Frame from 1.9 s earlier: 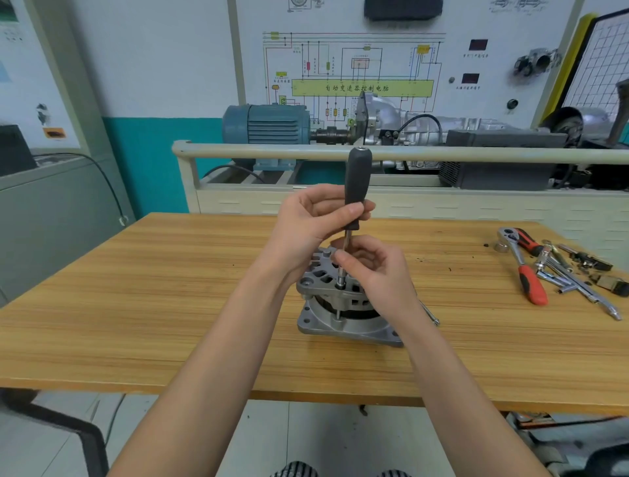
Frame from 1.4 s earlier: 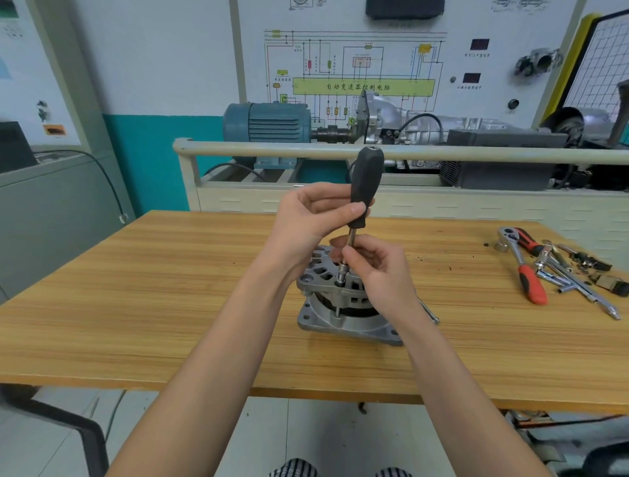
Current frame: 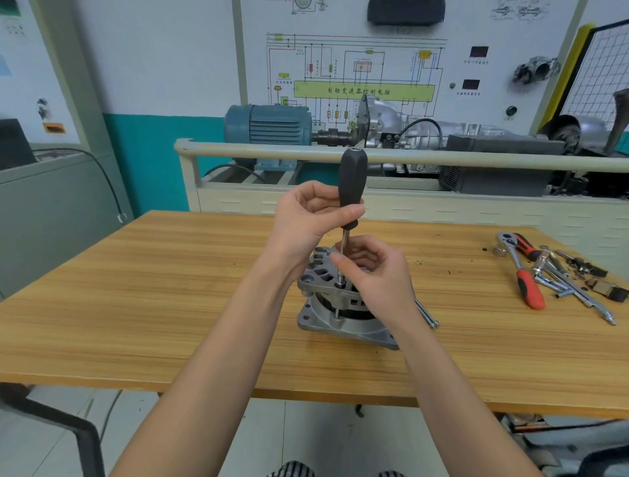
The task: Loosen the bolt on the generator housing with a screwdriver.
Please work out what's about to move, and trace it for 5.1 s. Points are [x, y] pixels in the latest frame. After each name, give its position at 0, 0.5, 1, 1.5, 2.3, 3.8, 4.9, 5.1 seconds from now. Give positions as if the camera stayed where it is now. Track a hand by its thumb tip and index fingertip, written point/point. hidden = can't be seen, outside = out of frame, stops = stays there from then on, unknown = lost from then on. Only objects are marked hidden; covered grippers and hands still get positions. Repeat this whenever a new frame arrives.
left hand: [361, 218]/[347, 198] [370, 220]/[351, 199] [367, 209]/[364, 194] [350, 205]/[361, 193] [372, 218]/[365, 196] [370, 219]/[370, 202] [358, 208]/[369, 194] [373, 213]/[358, 191]

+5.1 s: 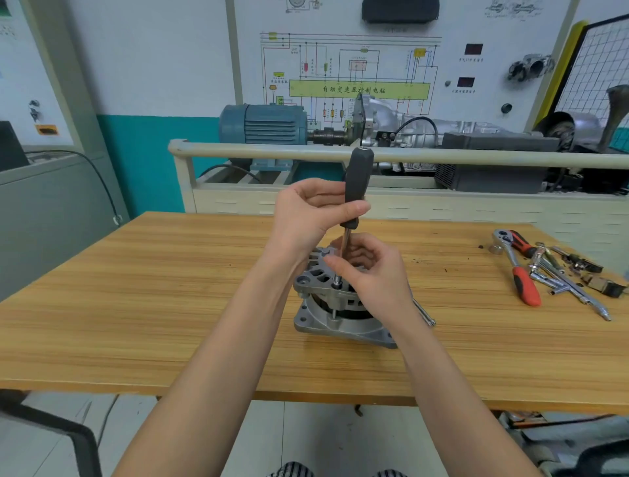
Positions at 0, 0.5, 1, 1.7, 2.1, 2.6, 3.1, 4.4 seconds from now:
black-handled socket screwdriver: [352, 208] [352, 209] [353, 210] [356, 210] [345, 209] [352, 186] [305, 245] [334, 203]
left hand: [366, 213]/[352, 190] [360, 214]/[350, 191] [359, 205]/[368, 197] [358, 211]/[366, 195] [365, 219]/[341, 195] [361, 194]/[354, 182] [320, 241]/[314, 238] [338, 184]/[357, 190]
right hand: [323, 254]/[330, 244] [333, 251]/[325, 242] [338, 251]/[328, 253] [339, 251]/[330, 246] [325, 253]/[329, 245] [340, 233]/[330, 225] [327, 284]/[330, 276] [344, 247]/[339, 246]

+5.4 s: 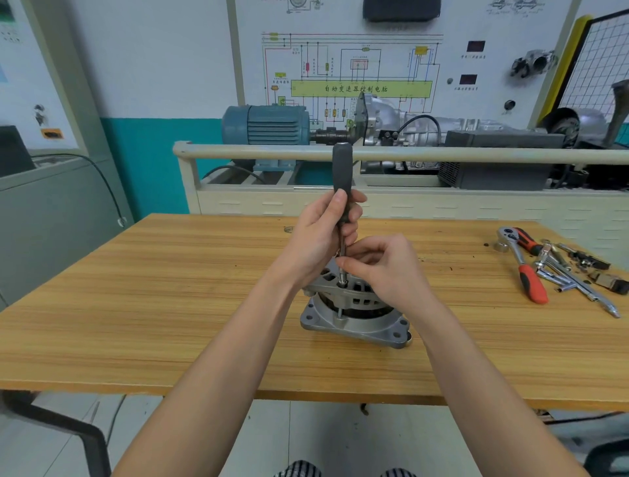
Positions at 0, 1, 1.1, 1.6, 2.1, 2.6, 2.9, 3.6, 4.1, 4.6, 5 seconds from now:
black-handled socket screwdriver: [342, 207] [350, 208] [354, 208] [359, 207] [363, 208] [354, 207] [351, 206] [345, 207] [352, 207] stops
left hand: [344, 193]/[366, 201] [373, 210]/[354, 192] [364, 200]/[366, 192] [376, 217]/[357, 191] [369, 222]/[371, 204] [366, 213]/[365, 201] [366, 219]/[352, 201] [364, 212]/[345, 199] [371, 218]/[353, 195] [370, 220]/[356, 197] [358, 212]/[361, 196]
right hand: [332, 261]/[338, 258] [328, 262]/[336, 257] [332, 260]/[338, 258] [329, 263]/[339, 254] [341, 258]/[341, 252] [329, 256]/[339, 256] [333, 258]/[329, 252] [323, 258]/[335, 250] [325, 256]/[334, 248] stops

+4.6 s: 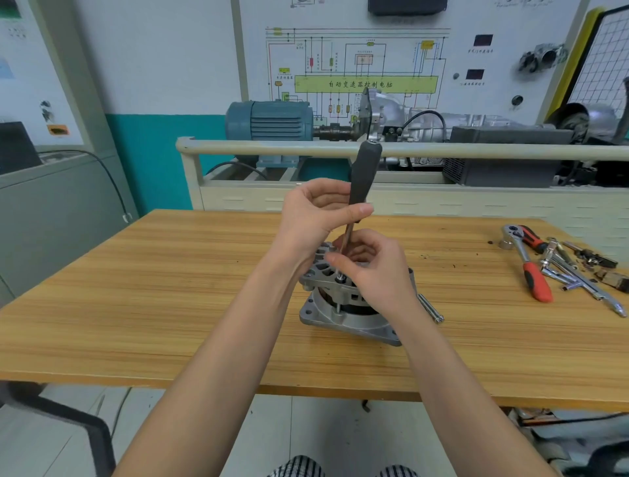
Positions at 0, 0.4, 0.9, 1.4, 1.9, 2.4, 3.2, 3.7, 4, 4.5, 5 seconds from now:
black-handled socket screwdriver: [357, 203] [355, 201] [352, 202] [353, 203] [346, 203] [342, 201] [294, 221] [303, 232] [306, 232] stops
left hand: [370, 215]/[356, 193] [358, 208]/[362, 191] [369, 206]/[358, 193] [368, 206]/[360, 193] [361, 209]/[356, 191] [360, 210]/[350, 193] [294, 206]/[299, 211] [307, 213]/[309, 223] [311, 214]/[314, 223] stops
right hand: [324, 252]/[332, 242] [332, 248]/[331, 240] [330, 250]/[334, 243] [324, 251]/[333, 245] [326, 253]/[327, 245] [330, 284]/[342, 274] [330, 276]/[332, 276] [327, 277]/[339, 270] [330, 271]/[331, 268] [336, 272]/[331, 273] [330, 273]/[331, 271]

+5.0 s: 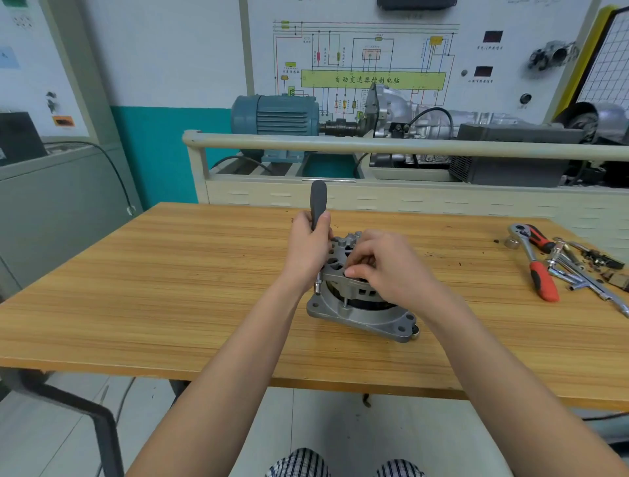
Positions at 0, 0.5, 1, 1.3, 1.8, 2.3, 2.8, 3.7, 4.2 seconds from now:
black-handled socket screwdriver: [318, 230] [318, 230] [320, 233] [332, 243] [338, 242] [341, 244] [330, 239] [411, 207] [454, 219]
long silver bolt: [347, 291] [349, 273] [370, 244] [444, 245] [444, 301] stops
left hand: [325, 211]/[327, 219] [325, 210]/[327, 220] [326, 214]/[328, 224] [338, 222]/[339, 233] [346, 224]/[345, 235] [350, 226]/[348, 235] [343, 224]/[342, 230] [418, 222]/[414, 201] [404, 212]/[410, 199]
right hand: [340, 268]/[341, 266] [347, 254]/[340, 254] [380, 224]/[376, 219] [459, 240]/[461, 239] [452, 305]/[453, 301] [428, 303]/[431, 290] [421, 230]/[417, 220] [426, 209]/[427, 195] [468, 224]/[473, 214]

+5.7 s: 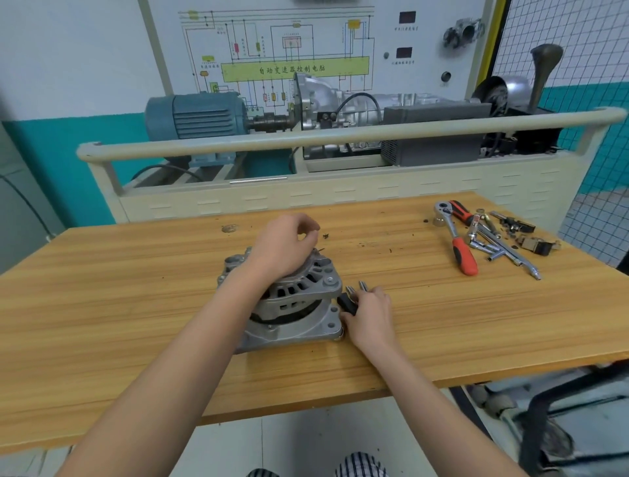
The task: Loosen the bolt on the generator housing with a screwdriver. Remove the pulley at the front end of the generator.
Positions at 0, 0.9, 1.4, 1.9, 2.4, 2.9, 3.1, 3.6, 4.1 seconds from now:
silver generator (alternator): [287, 299] [282, 294] [281, 289] [278, 295] [277, 288] [278, 290] [277, 290] [254, 290] [240, 291]
left hand: [314, 227]/[317, 223] [255, 323]/[233, 268] [257, 294]/[240, 270] [235, 268]/[237, 268] [256, 268]/[217, 254] [312, 320]/[308, 238] [310, 316]/[308, 239] [287, 298]/[270, 227] [259, 296]/[238, 236]
right hand: [347, 309]/[353, 291] [306, 310]/[310, 246] [300, 311]/[311, 249] [300, 249]/[305, 243] [307, 250]/[296, 260] [308, 248]/[295, 258] [323, 251]/[301, 272] [278, 253]/[280, 257] [240, 247]/[251, 256]

